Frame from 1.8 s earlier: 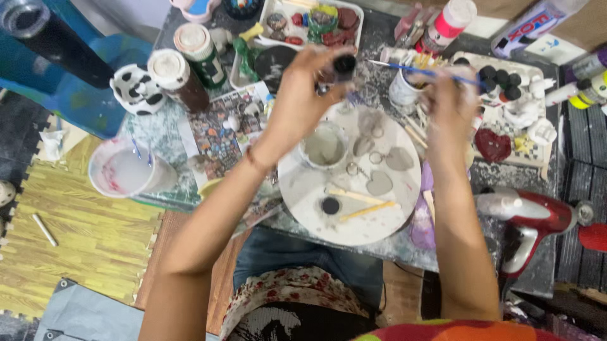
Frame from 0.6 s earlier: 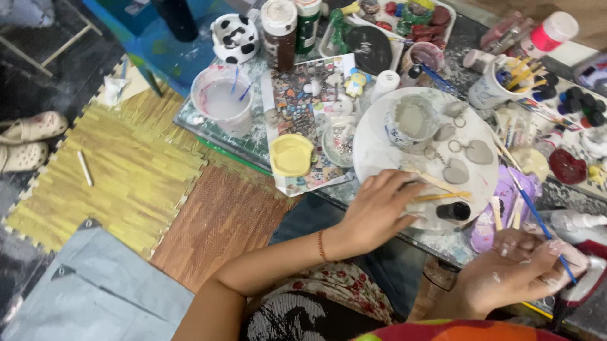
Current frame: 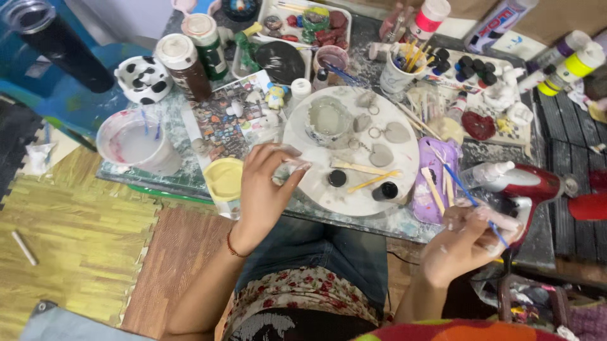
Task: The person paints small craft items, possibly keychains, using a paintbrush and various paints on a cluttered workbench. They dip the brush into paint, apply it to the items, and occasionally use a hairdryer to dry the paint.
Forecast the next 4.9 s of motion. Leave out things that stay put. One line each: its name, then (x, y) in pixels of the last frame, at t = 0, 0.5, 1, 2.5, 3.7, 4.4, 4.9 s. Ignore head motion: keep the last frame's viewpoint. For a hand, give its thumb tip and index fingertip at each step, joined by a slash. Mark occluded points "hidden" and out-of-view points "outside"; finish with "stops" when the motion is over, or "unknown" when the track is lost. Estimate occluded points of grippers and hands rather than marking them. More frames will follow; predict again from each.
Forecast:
thin blue paintbrush: (469, 197) (382, 165) (470, 120) (528, 111) (482, 107) (428, 39) (279, 30)
left hand: (305, 168)/(297, 159) (282, 167)/(283, 156) (339, 112)/(324, 106) (422, 103)/(421, 105) (430, 93)/(426, 91) (349, 75)/(371, 33) (216, 81)/(183, 29)
right hand: (481, 212)/(482, 221) (393, 171)/(408, 177) (480, 145)/(499, 148) (532, 133)/(535, 120) (489, 125)/(484, 128) (437, 58)/(439, 57) (295, 48)/(276, 25)

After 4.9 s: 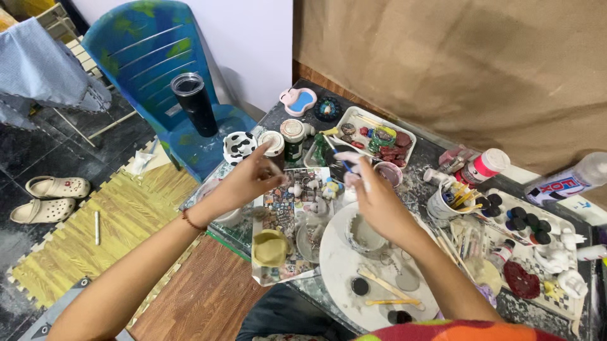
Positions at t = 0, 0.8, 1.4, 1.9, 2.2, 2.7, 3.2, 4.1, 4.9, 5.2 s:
thin blue paintbrush: (345, 165) (514, 209) (565, 290) (564, 325) (572, 329) (569, 321) (521, 249) (378, 177) (494, 283) (497, 316)
left hand: (284, 182)/(274, 137) (408, 204)/(404, 195) (481, 232)/(482, 232) (446, 255)/(454, 249) (452, 248)/(456, 248) (469, 246)/(474, 241) (409, 201)/(439, 158) (315, 184)/(289, 132) (412, 242)/(407, 234) (437, 258)/(433, 249)
right hand: (354, 181)/(344, 161) (507, 227)/(511, 213) (562, 315)/(547, 300) (568, 322)/(550, 309) (574, 323)/(553, 307) (578, 318)/(561, 304) (525, 245)/(565, 230) (379, 172)/(372, 165) (503, 285)/(505, 292) (506, 317)/(508, 320)

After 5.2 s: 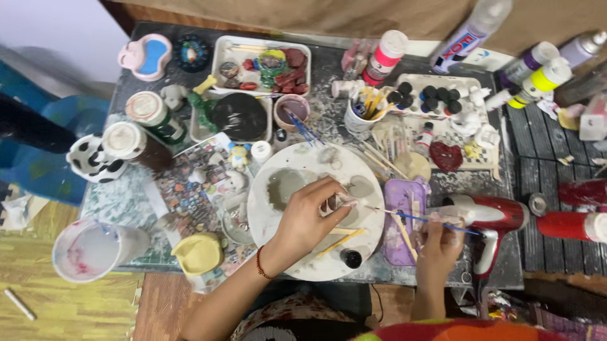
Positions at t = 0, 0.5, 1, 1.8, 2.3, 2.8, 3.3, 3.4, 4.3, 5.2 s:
thin blue paintbrush: (427, 220) (410, 221) (413, 225) (451, 245) (511, 283) (576, 268) (553, 235) (545, 227) (471, 258) (494, 284)
left hand: (351, 207)/(344, 199) (361, 208)/(356, 194) (364, 211)/(365, 197) (373, 218)/(365, 209) (427, 241)/(424, 217) (441, 187)/(440, 183) (437, 164)/(440, 165) (430, 163)/(431, 164) (392, 168)/(393, 169) (434, 226)/(433, 217)
right hand: (434, 217)/(436, 219) (421, 221)/(422, 225) (422, 226)/(426, 229) (455, 249)/(455, 253) (512, 285)/(512, 287) (584, 267)/(586, 265) (558, 236)/(557, 235) (554, 234)/(552, 232) (477, 263)/(477, 261) (506, 297)/(503, 296)

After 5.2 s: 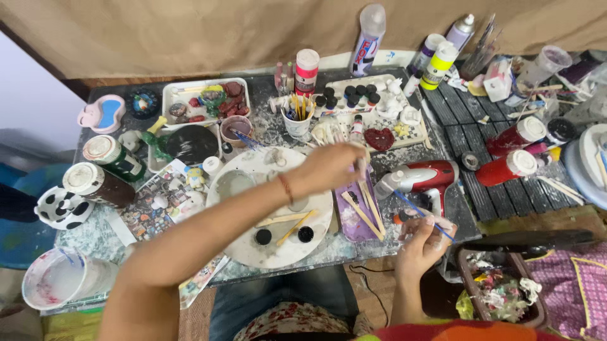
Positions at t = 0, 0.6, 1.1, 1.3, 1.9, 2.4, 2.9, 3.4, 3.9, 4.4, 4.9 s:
thin blue paintbrush: (419, 211) (426, 202) (428, 205) (425, 223) (395, 266) (401, 278) (430, 299) (468, 297) (458, 284) (458, 278) (461, 288)
round beige sponge: hidden hidden hidden hidden (338, 225) (344, 238) (382, 265) (423, 274) (419, 258) (436, 261) (420, 262)
left hand: (359, 175)/(357, 169) (341, 183)/(348, 170) (349, 173)/(348, 169) (355, 199)/(351, 183) (338, 265)/(342, 233) (344, 265)/(344, 247) (373, 268)/(376, 255) (407, 263)/(420, 261) (403, 261)/(414, 237) (412, 268)/(427, 242) (410, 266)/(412, 239)
right hand: (430, 218)/(429, 219) (438, 213)/(435, 205) (436, 204)/(441, 210) (433, 225)/(435, 226) (395, 270)/(397, 266) (404, 282)/(407, 282) (432, 302)/(434, 305) (472, 304)/(475, 304) (460, 285)/(459, 284) (469, 285)/(467, 286) (462, 284)/(462, 290)

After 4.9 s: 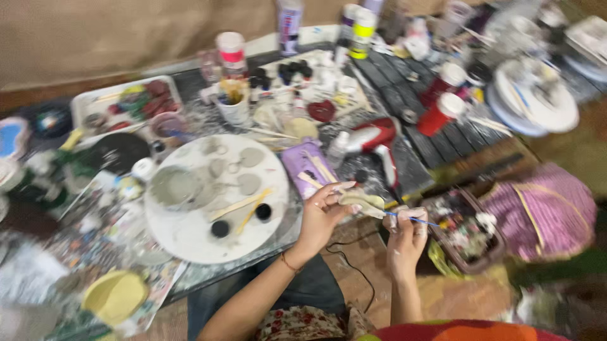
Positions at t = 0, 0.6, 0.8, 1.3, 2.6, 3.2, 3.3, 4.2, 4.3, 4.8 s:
thin blue paintbrush: (403, 217) (340, 180) (323, 178) (320, 135) (253, 38) (307, 111) (331, 137) (325, 189) (322, 188) (338, 195)
round beige sponge: (361, 202) (288, 189) (269, 196) (230, 164) (264, 119) stops
white tissue: hidden hidden hidden (151, 83) (184, 90) (251, 136) (264, 158) (164, 256) (150, 258) (219, 227)
left hand: (354, 208)/(351, 183) (280, 204)/(257, 169) (258, 214)/(234, 179) (218, 170)/(200, 143) (186, 82)/(178, 68) (228, 151)/(199, 94) (245, 176)/(219, 120) (182, 257)/(186, 244) (172, 253)/(173, 251) (244, 223)/(221, 201)
right hand: (403, 213)/(404, 218) (347, 176)/(349, 182) (325, 172)/(330, 175) (323, 131)/(308, 131) (250, 21)/(245, 38) (306, 105)/(312, 111) (328, 134)/(334, 139) (330, 190)/(323, 187) (317, 186)/(309, 187) (330, 192)/(331, 193)

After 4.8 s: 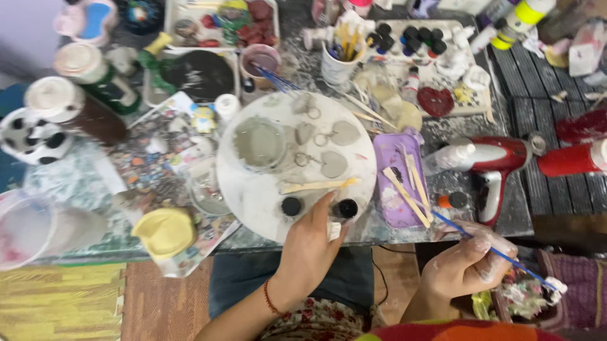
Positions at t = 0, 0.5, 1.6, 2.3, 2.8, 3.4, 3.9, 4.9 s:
thin blue paintbrush: (488, 246) (453, 231) (449, 267) (461, 307) (452, 294) (446, 262) (466, 260) (431, 217)
small open jar of black paint: (345, 208) (350, 211) (393, 248) (393, 238) stops
white tissue: (333, 230) (341, 230) (383, 253) (381, 241) stops
purple plastic tray: (401, 181) (401, 181) (412, 202) (417, 200) stops
flat wooden sculpting tool: (406, 197) (406, 197) (421, 215) (433, 210) stops
left hand: (348, 224)/(331, 191) (348, 228)/(340, 198) (386, 262)/(388, 235) (388, 250)/(392, 224) (386, 250)/(391, 225) (390, 248)/(392, 223) (390, 249)/(388, 222) (392, 249)/(386, 221)
right hand: (484, 241)/(472, 235) (443, 223)/(444, 223) (416, 257)/(435, 260) (461, 319)/(443, 297) (448, 285)/(440, 278) (455, 262)/(446, 257) (478, 259)/(464, 257) (423, 213)/(429, 209)

